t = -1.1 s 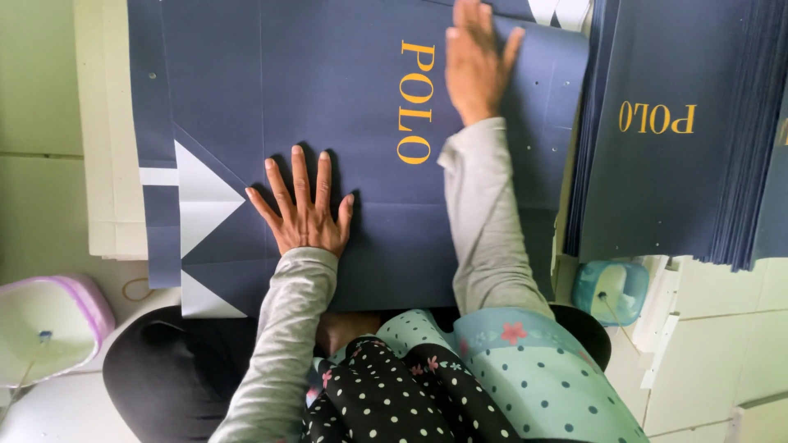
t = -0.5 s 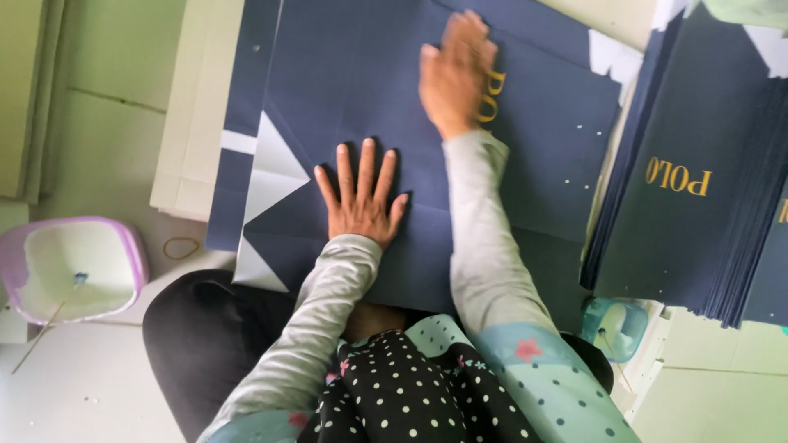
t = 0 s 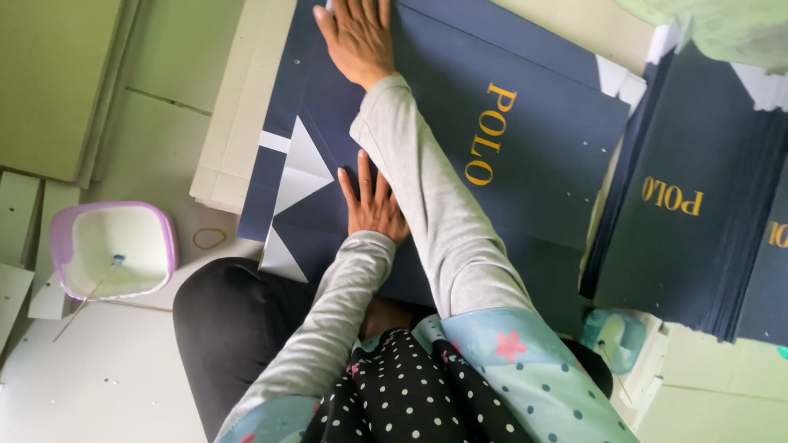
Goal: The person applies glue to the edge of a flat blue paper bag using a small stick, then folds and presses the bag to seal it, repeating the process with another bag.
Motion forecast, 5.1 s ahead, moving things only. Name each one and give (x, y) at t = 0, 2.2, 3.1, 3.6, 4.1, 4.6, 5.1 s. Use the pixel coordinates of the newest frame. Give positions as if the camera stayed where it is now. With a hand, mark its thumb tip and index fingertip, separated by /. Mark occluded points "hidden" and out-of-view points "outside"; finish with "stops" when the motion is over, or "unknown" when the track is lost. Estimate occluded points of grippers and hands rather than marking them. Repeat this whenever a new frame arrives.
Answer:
navy blue POLO paper bag: (443, 154) (447, 177) (445, 184) (437, 181) (433, 185) (421, 185) (421, 185)

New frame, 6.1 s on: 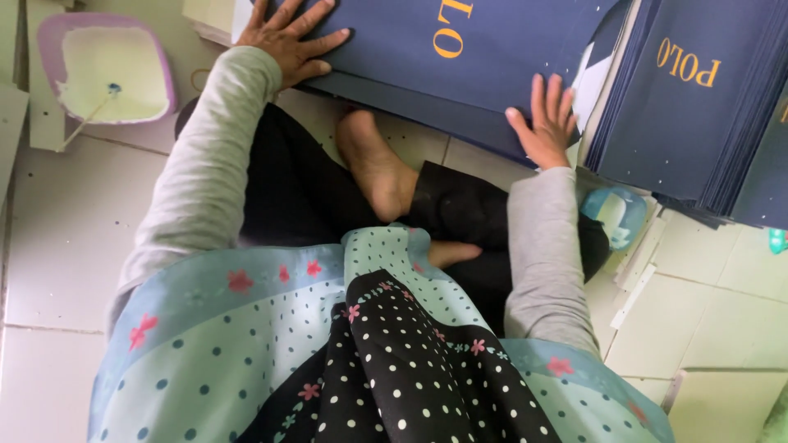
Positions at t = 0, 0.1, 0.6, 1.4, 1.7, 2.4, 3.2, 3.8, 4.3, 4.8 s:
navy blue POLO paper bag: (428, 25) (434, 19) (432, 10) (445, 5) outside outside (412, 12) outside outside (410, 2)
left hand: (327, 69)/(349, 30) (329, 68)/(349, 30) (333, 67)/(350, 39) (256, 35)/(251, 33) (250, 35)/(246, 36) (243, 27)/(238, 19) (222, 151)/(256, 170) (390, 58)/(391, 21) (416, 101)/(423, 77) (399, 87)/(398, 42)
right hand: (510, 108)/(537, 76) (521, 111)/(551, 80) (370, 64)/(370, 21) (313, 57)/(302, 8) (257, 46)/(239, 4) (417, 82)/(385, 65) (487, 84)/(452, 95) (545, 57)/(537, 25) outside outside

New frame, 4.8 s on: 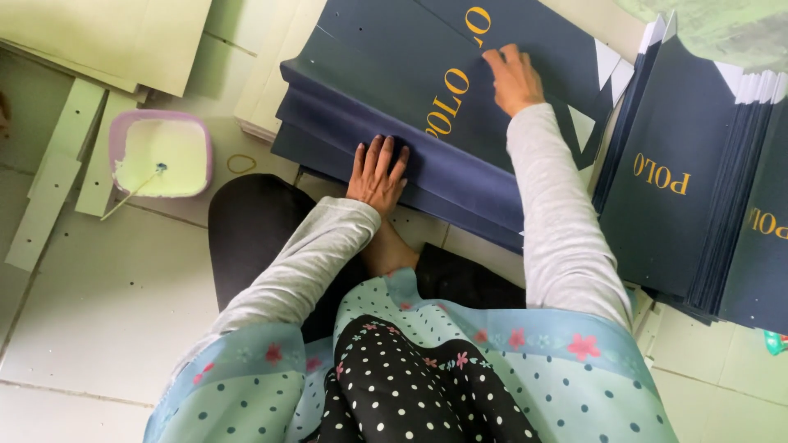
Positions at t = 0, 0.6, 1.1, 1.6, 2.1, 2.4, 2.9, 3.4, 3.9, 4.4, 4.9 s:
navy blue POLO paper bag: (419, 117) (430, 111) (436, 121) (438, 122) (433, 121) (431, 126) (427, 136) (429, 141) (432, 138) (433, 134) (426, 138)
left hand: (404, 182)/(407, 148) (370, 168)/(370, 144) (297, 101)/(284, 94) (287, 110)/(288, 100) (370, 157)/(383, 110) (366, 162)/(380, 117) (365, 159)/(379, 117) (439, 189)/(442, 147) (408, 162)/(403, 119) (362, 142)/(357, 97) (360, 141)/(357, 93)
right hand: (497, 84)/(486, 53) (420, 171)/(401, 141) (411, 180)/(397, 149) (409, 182)/(390, 156) (408, 181)/(388, 157) (414, 185)/(398, 162) (492, 220)/(480, 203) (497, 223)/(484, 211) (493, 238)/(495, 206) (455, 186)/(473, 161) (431, 184)/(436, 156)

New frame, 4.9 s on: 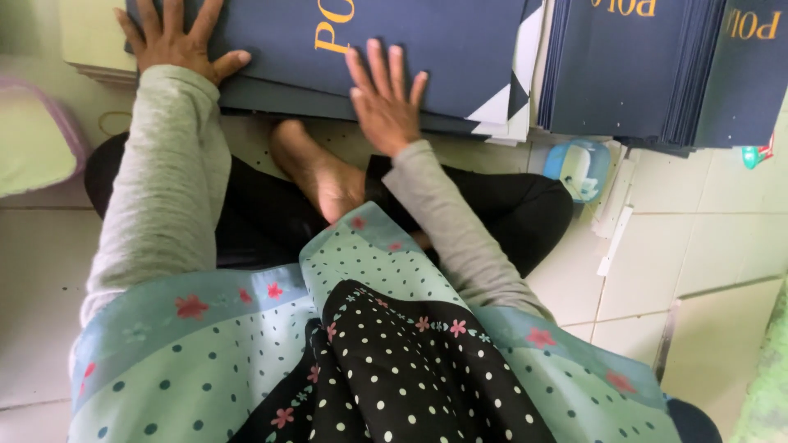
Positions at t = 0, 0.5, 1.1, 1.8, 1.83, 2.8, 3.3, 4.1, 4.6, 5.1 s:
navy blue POLO paper bag: (330, 27) (331, 14) outside (332, 7) (330, 12) (495, 125) (642, 64) (654, 10) outside outside
left hand: (247, 54)/outside (249, 54)/outside (250, 57)/outside (131, 13)/(96, 3) (122, 16)/(94, 12) (280, 231)/(312, 218) (499, 156)/(483, 122) (568, 81)/(552, 30) (559, 68)/(569, 10) (548, 70)/(559, 12)
right hand: (356, 86)/(353, 48) (452, 109)/(478, 84) (346, 63)/(348, 24) (489, 101)/(503, 75) (491, 104)/(506, 78) (515, 204)/(523, 168) (649, 223)/(640, 203) (662, 107)/(667, 129) (665, 106)/(655, 123) (664, 103)/(659, 127)

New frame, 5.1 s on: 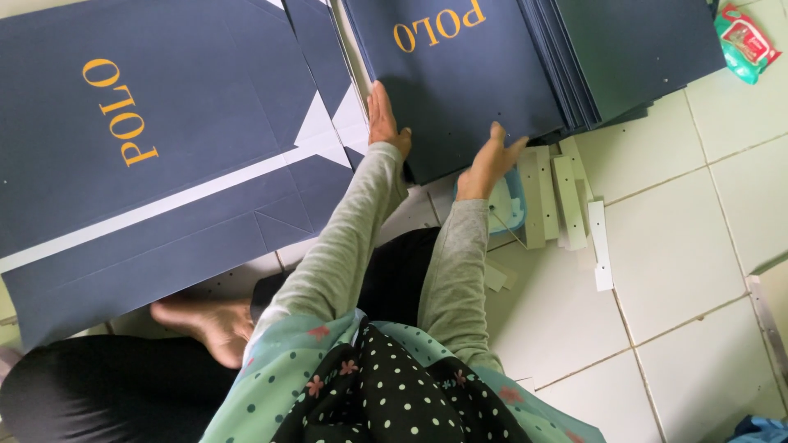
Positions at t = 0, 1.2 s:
navy blue POLO paper bag: (443, 37) (427, 70)
left hand: (404, 133)/(377, 86) (221, 276)/(217, 250)
right hand: (498, 128)/(528, 143) (336, 167)/(344, 140)

